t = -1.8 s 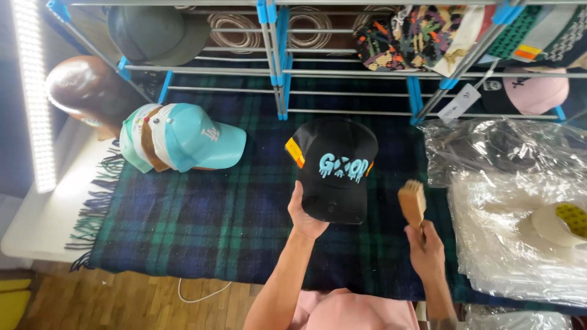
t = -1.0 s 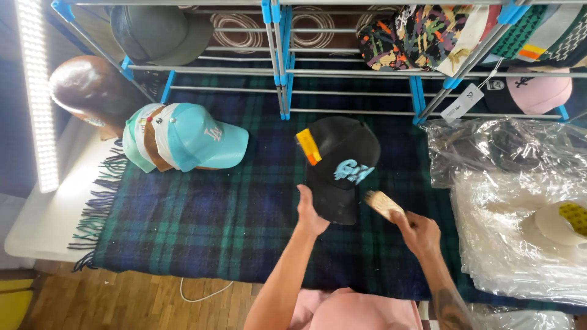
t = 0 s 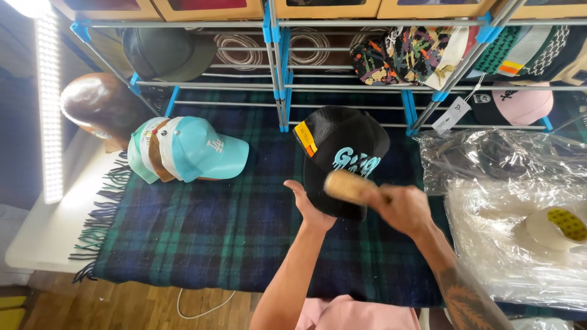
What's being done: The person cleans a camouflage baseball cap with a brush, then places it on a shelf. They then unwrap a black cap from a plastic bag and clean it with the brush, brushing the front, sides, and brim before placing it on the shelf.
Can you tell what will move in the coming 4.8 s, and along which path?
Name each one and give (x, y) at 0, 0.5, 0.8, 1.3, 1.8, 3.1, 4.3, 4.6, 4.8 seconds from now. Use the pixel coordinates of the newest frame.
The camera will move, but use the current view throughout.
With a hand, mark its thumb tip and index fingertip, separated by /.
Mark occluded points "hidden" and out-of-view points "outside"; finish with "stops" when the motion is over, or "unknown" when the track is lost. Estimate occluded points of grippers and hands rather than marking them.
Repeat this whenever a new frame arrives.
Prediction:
black cap with light blue GOOD lettering: (342, 159) (346, 170) (328, 173) (330, 176) (334, 176) (342, 153) (346, 155) (339, 157) (338, 162)
wooden brush: (354, 190) (328, 185) (385, 200) (404, 190) (377, 193) (358, 196) (332, 161) (339, 202) (355, 216)
left hand: (277, 177)/(328, 169) (312, 182)/(337, 176) (285, 171)/(319, 163) (283, 169)/(315, 165) (296, 195)/(323, 179) (289, 179)/(327, 163) (361, 220)/(350, 193) (346, 202)/(343, 181) (321, 198)/(340, 180)
right hand: (363, 206)/(385, 213) (344, 189)/(367, 207) (389, 203)/(410, 218) (409, 200)/(401, 211) (355, 199)/(354, 213) (369, 205)/(377, 223) (346, 175)/(360, 187) (355, 190)/(367, 204) (369, 204)/(378, 220)

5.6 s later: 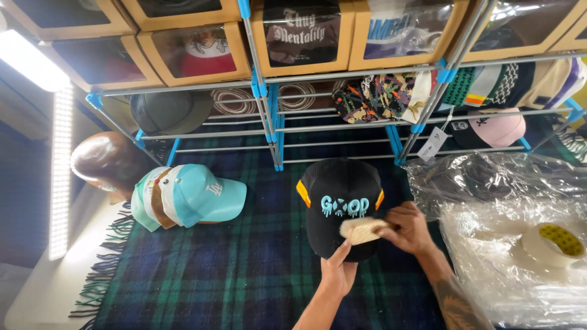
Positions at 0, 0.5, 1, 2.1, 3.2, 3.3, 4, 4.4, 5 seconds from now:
black cap with light blue GOOD lettering: (341, 206) (341, 211) (335, 219) (329, 210) (330, 215) (340, 203) (337, 212) (327, 209) (327, 207)
wooden brush: (366, 230) (359, 235) (362, 205) (371, 212) (369, 185) (330, 207) (372, 195) (373, 204) (378, 197)
left hand: (348, 238)/(340, 217) (348, 243)/(335, 222) (347, 249)/(330, 233) (323, 242)/(319, 224) (338, 247)/(334, 246) (342, 246)/(340, 242) (339, 248)/(331, 230) (321, 240)/(321, 222) (307, 235)/(317, 223)
right hand: (381, 224)/(390, 226) (379, 223)/(394, 229) (377, 187)/(392, 196) (381, 213)/(393, 217) (375, 191)/(390, 211) (346, 209)/(368, 223) (392, 189)/(394, 210) (387, 204)/(394, 212) (395, 203)/(402, 213)

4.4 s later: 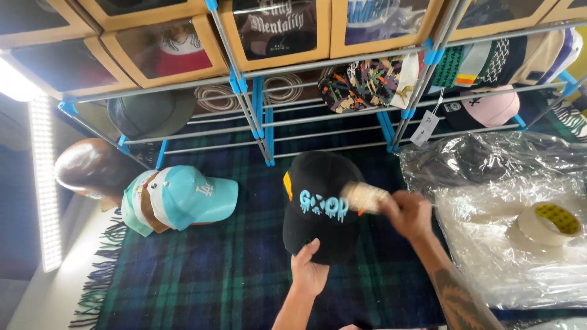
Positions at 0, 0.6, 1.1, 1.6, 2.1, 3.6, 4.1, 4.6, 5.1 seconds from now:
black cap with light blue GOOD lettering: (322, 205) (322, 204) (347, 209) (332, 192) (320, 194) (322, 193) (332, 191) (336, 183) (348, 186)
wooden brush: (369, 198) (373, 191) (382, 195) (364, 196) (352, 182) (373, 205) (382, 205) (390, 199) (371, 190)
left hand: (316, 238)/(316, 219) (302, 233)/(312, 220) (316, 228)/(326, 232) (318, 228)/(320, 231) (286, 232)/(315, 237) (300, 145)/(305, 139) (335, 165)/(333, 161) (317, 212)/(309, 206) (327, 223)/(331, 220)
right hand: (382, 198)/(390, 205) (391, 196)/(398, 206) (387, 205)/(352, 196) (375, 196)/(357, 198) (356, 190)/(363, 213) (354, 213)/(357, 219) (359, 209)/(359, 219) (363, 205)/(365, 221) (372, 209)/(379, 187)

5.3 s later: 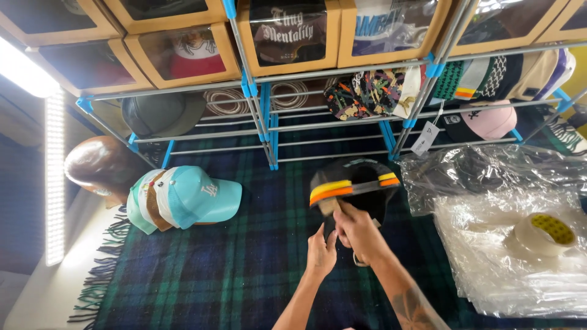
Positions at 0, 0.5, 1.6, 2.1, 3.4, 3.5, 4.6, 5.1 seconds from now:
black cap with light blue GOOD lettering: (353, 191) (357, 187) (328, 191) (335, 191) (331, 173) (333, 171) (348, 184) (343, 185)
wooden brush: (333, 211) (348, 210) (336, 202) (331, 211) (337, 192) (322, 197) (324, 202) (331, 198)
left hand: (336, 228)/(337, 228) (331, 224)/(334, 224) (314, 174)/(313, 171) (326, 183)/(326, 177) (277, 182)/(283, 176) (276, 171)/(282, 165) (323, 163)/(326, 154) (327, 165)/(332, 156)
right hand: (337, 209)/(329, 207) (350, 217)/(350, 199) (340, 223)/(340, 213) (336, 205)/(326, 193) (346, 195)/(335, 181) (330, 203)/(325, 188) (319, 225)/(318, 205) (332, 221)/(329, 209)

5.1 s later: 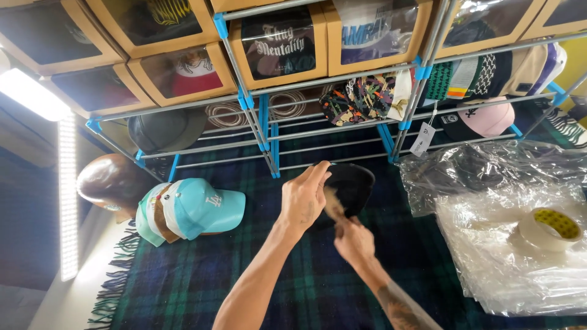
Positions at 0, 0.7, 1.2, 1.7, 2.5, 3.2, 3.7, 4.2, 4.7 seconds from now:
black cap with light blue GOOD lettering: (341, 192) (330, 193) (353, 194) (339, 194) (334, 183) (324, 187) (325, 194) (322, 184) (314, 180)
wooden brush: (334, 206) (343, 195) (350, 203) (316, 236) (358, 198) (358, 201) (356, 198) (375, 188) (347, 218)
left hand: (325, 174)/(330, 165) (317, 165)/(321, 159) (341, 167)/(345, 164) (311, 173)/(312, 166) (328, 221)/(326, 209) (327, 225)/(323, 209) (322, 217)/(339, 209) (324, 223)/(323, 224) (318, 215)/(319, 218)
right hand: (336, 229)/(332, 217) (355, 217)/(343, 201) (351, 225)/(348, 219) (325, 234)/(320, 223) (355, 227)/(356, 204) (358, 226)/(366, 204) (364, 221)/(369, 196) (376, 219)/(374, 203) (364, 236)/(359, 215)

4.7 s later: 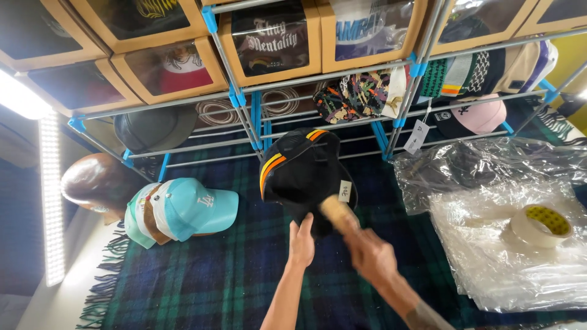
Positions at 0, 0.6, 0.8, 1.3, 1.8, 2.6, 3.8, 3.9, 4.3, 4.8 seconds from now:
black cap with light blue GOOD lettering: (306, 178) (320, 180) (312, 179) (325, 194) (321, 210) (348, 197) (351, 195) (358, 198) (350, 191) (352, 197)
wooden brush: (340, 217) (323, 217) (352, 192) (383, 195) (363, 200) (365, 197) (367, 211) (373, 202) (377, 187) (357, 207)
left hand: (311, 214)/(311, 217) (306, 212)/(313, 218) (310, 210)/(314, 230) (311, 221)/(316, 235) (285, 173)/(285, 160) (331, 224)/(333, 226) (327, 224)/(328, 229) (331, 227)/(331, 232) (329, 220)/(331, 223) (331, 223)/(334, 222)
right hand: (357, 235)/(352, 214) (333, 240)/(332, 214) (351, 219)/(351, 205) (370, 207)/(374, 198) (352, 229)/(359, 216) (364, 221)/(376, 196) (375, 229)/(382, 205) (377, 216)/(379, 197) (382, 210)/(393, 190) (367, 219)/(365, 201)

